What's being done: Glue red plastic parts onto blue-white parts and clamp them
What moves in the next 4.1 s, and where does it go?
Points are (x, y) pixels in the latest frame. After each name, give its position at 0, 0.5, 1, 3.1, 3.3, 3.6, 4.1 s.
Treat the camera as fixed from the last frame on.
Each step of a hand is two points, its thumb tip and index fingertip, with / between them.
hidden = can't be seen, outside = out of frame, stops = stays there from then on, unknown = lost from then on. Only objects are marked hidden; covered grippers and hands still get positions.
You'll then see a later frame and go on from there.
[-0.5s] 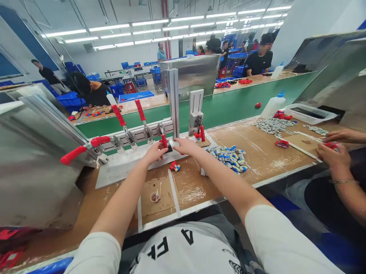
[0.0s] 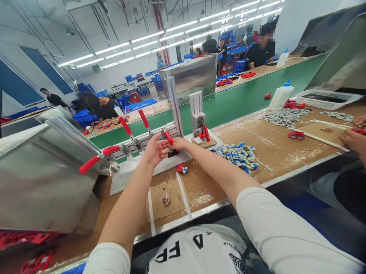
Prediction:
red plastic part: hidden hidden hidden hidden (92, 249) (118, 226) (142, 198)
left hand: (162, 133)/(176, 144) (151, 151)/(159, 149) (176, 175)/(176, 169) unknown

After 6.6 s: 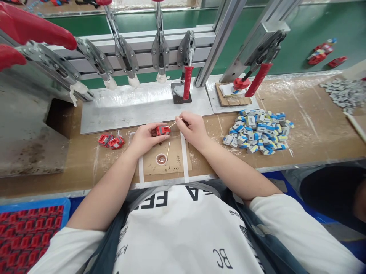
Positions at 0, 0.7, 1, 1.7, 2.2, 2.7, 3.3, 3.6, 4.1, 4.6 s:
red plastic part: (161, 131) (156, 123) (155, 117) (158, 118) (167, 122) (172, 128) (180, 111) (172, 93) (176, 86) (178, 83)
blue-white plastic part: hidden hidden (230, 138) (188, 134) (185, 124) (180, 125) (184, 119) hidden hidden hidden
glue swab stick: (173, 125) (162, 155) (162, 158) (162, 158) (162, 158) (162, 158) hidden hidden hidden hidden
red-handled toggle clamp: (187, 82) (187, 82) (187, 82) (187, 82) (187, 82) (187, 82) (187, 82) (186, 81) (202, 69) (199, 78)
left hand: (170, 137)/(168, 126) (164, 128)/(160, 118) (150, 108)/(159, 111) (151, 106)/(166, 107) (173, 130)/(169, 117) (174, 135)/(174, 122) (183, 118)/(184, 104) (179, 99)/(172, 92) (181, 90)/(176, 83) (183, 87)/(179, 80)
right hand: (176, 118)/(184, 127) (171, 152)/(178, 147) (227, 142)/(228, 136) (187, 140)/(184, 131) (180, 132)/(178, 121) (176, 129)/(174, 120) (185, 107)/(176, 114) (190, 83)/(195, 79) (196, 35)/(190, 54) (195, 59)/(186, 66)

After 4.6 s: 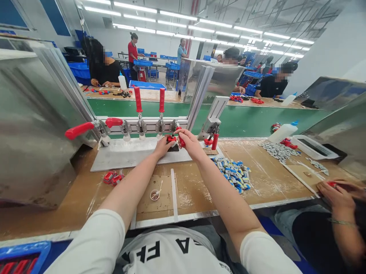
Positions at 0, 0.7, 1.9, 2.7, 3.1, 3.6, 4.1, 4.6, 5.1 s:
red plastic part: (117, 180) (117, 180) (156, 160) (163, 168) (162, 168) (161, 168) (162, 168) (163, 167) (161, 161)
glue swab stick: hidden hidden hidden (169, 162) (168, 164) (170, 163) (168, 162) (169, 163) (158, 193)
left hand: (174, 142)/(172, 138) (174, 142)/(173, 138) (159, 166)/(158, 159) (166, 172)/(166, 166) (166, 172)/(166, 166) (165, 171)/(166, 165) (166, 171)/(166, 165) (166, 170)/(166, 165) (166, 166)/(164, 157)
right hand: (179, 133)/(175, 134) (174, 143)/(171, 143) (156, 191)/(162, 193) (174, 159)/(178, 166) (171, 160)/(178, 167) (173, 160)/(180, 165) (172, 160)/(179, 166) (172, 163)/(179, 167) (160, 189)/(167, 184)

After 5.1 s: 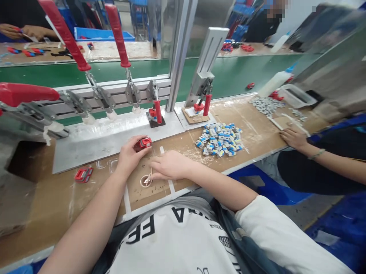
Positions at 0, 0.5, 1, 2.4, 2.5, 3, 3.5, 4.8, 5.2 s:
red and blue toy assembly: (198, 107) (198, 107) (198, 107) (198, 107) (198, 107) (198, 107) (198, 102) (196, 104) (209, 100)
red plastic part: (145, 142) (146, 141) (168, 148) (196, 127) (195, 122) (188, 112) (186, 102) (185, 104) (188, 103)
blue-white plastic part: hidden (197, 142) (185, 145) (206, 131) (204, 127) (189, 118) hidden hidden hidden
red-handled upright toggle press: (206, 105) (206, 105) (206, 105) (206, 105) (206, 105) (232, 91) (259, 31) stops
left hand: (152, 147)/(147, 137) (152, 146)/(146, 135) (176, 158)/(171, 141) (212, 131)/(205, 118) (214, 124)/(205, 113) (196, 107)/(191, 107) (196, 105)/(188, 101) (193, 107)/(185, 104) (195, 107)/(188, 103)
right hand: (150, 175)/(157, 167) (198, 144)/(199, 144) (190, 149)/(181, 143) (205, 135)/(195, 131) (203, 130)/(198, 125) (237, 81)/(227, 91) (197, 105)/(206, 94) (215, 75)/(217, 75) (206, 103)/(210, 95)

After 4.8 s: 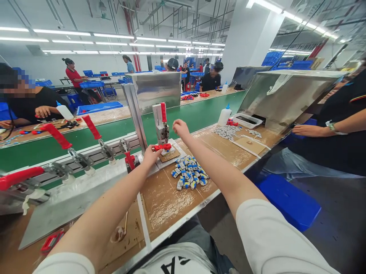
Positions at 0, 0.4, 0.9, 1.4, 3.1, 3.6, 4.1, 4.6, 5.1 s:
red and blue toy assembly: (166, 146) (174, 142) (170, 120) (178, 148) hidden hidden hidden hidden hidden
red plastic part: (131, 160) (131, 160) (131, 160) (131, 160) hidden hidden (179, 132) (171, 135) (171, 135)
red plastic part: (157, 148) (160, 147) (164, 145) (166, 146) stops
red plastic part: (53, 241) (53, 241) (53, 241) (53, 241) (53, 241) (53, 241) (62, 238) (117, 192) (123, 197)
red-handled upright toggle press: (164, 112) (164, 112) (162, 112) (170, 140) (169, 147) (169, 147) (169, 147) (169, 147) (171, 123)
left hand: (163, 150)/(158, 148) (165, 149)/(160, 147) (169, 148)/(166, 146) (171, 149)/(166, 146) (128, 146)/(129, 162) (52, 193)/(66, 188) (71, 234)/(67, 234) (120, 195)/(121, 189) (125, 201)/(127, 195)
right hand: (169, 127)/(171, 127) (171, 145)/(174, 138) (162, 114)/(161, 109) (174, 154)/(172, 145) unknown

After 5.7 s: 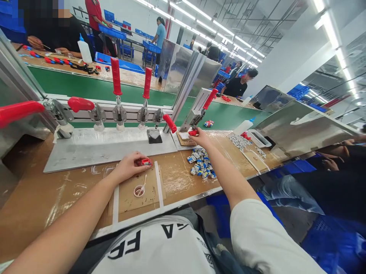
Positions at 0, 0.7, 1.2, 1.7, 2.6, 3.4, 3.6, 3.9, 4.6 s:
red plastic part: (193, 133) (222, 147) (227, 156) (238, 154) (200, 146) (208, 130) (209, 128) (211, 125) (211, 125)
blue-white plastic part: hidden (216, 155) (220, 166) (239, 165) (202, 149) (208, 132) (208, 130) (210, 126) (210, 126)
left hand: (150, 166)/(149, 162) (152, 163)/(148, 159) (153, 163)/(148, 159) (152, 164)/(148, 160) (166, 146)/(160, 142) (140, 159)/(134, 156) (142, 161)/(137, 156) (147, 173)/(145, 161) (141, 167)/(141, 159)
right hand: (189, 137)/(194, 130) (210, 156)/(217, 142) (213, 173)/(226, 152) (261, 167)/(221, 151) (212, 139)/(195, 144) unknown

